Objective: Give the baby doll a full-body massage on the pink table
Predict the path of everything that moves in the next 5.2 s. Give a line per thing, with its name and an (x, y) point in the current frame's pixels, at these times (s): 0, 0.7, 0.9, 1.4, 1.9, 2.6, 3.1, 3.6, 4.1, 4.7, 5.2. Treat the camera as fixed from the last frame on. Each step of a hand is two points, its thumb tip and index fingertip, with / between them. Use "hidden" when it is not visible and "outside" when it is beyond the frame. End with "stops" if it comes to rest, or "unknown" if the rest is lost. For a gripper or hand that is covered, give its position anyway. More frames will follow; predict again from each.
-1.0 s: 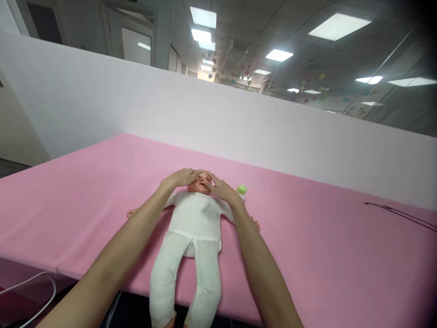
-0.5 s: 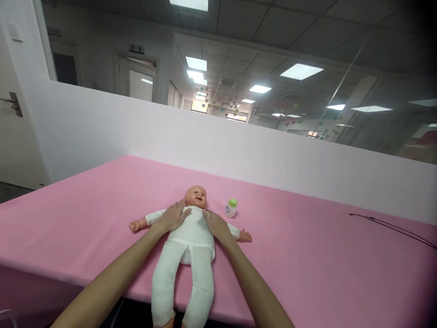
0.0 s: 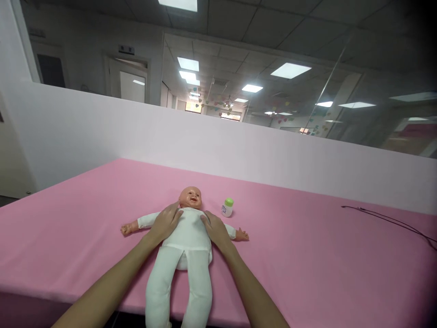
left hand: (178, 209)/(179, 202) (137, 228)/(132, 228) (141, 224)/(140, 219) (173, 202)/(173, 197) (168, 202)/(167, 200) (178, 224)/(180, 216) (162, 197)/(161, 201) (167, 200)/(168, 203) (177, 220)/(179, 215) (154, 193)/(158, 201) (176, 218)/(178, 212)
right hand: (204, 213)/(202, 213) (237, 223)/(237, 230) (229, 224)/(233, 233) (218, 205)/(221, 202) (213, 209)/(212, 207) (199, 235)/(194, 226) (212, 210)/(210, 203) (209, 211)/(207, 206) (200, 236)/(194, 226) (213, 208)/(211, 204) (199, 229)/(195, 220)

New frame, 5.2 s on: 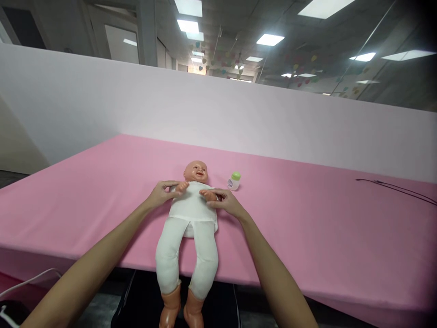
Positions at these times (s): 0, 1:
left hand: (183, 193)/(184, 187) (166, 172)/(167, 180)
right hand: (207, 203)/(202, 194) (215, 187)/(213, 187)

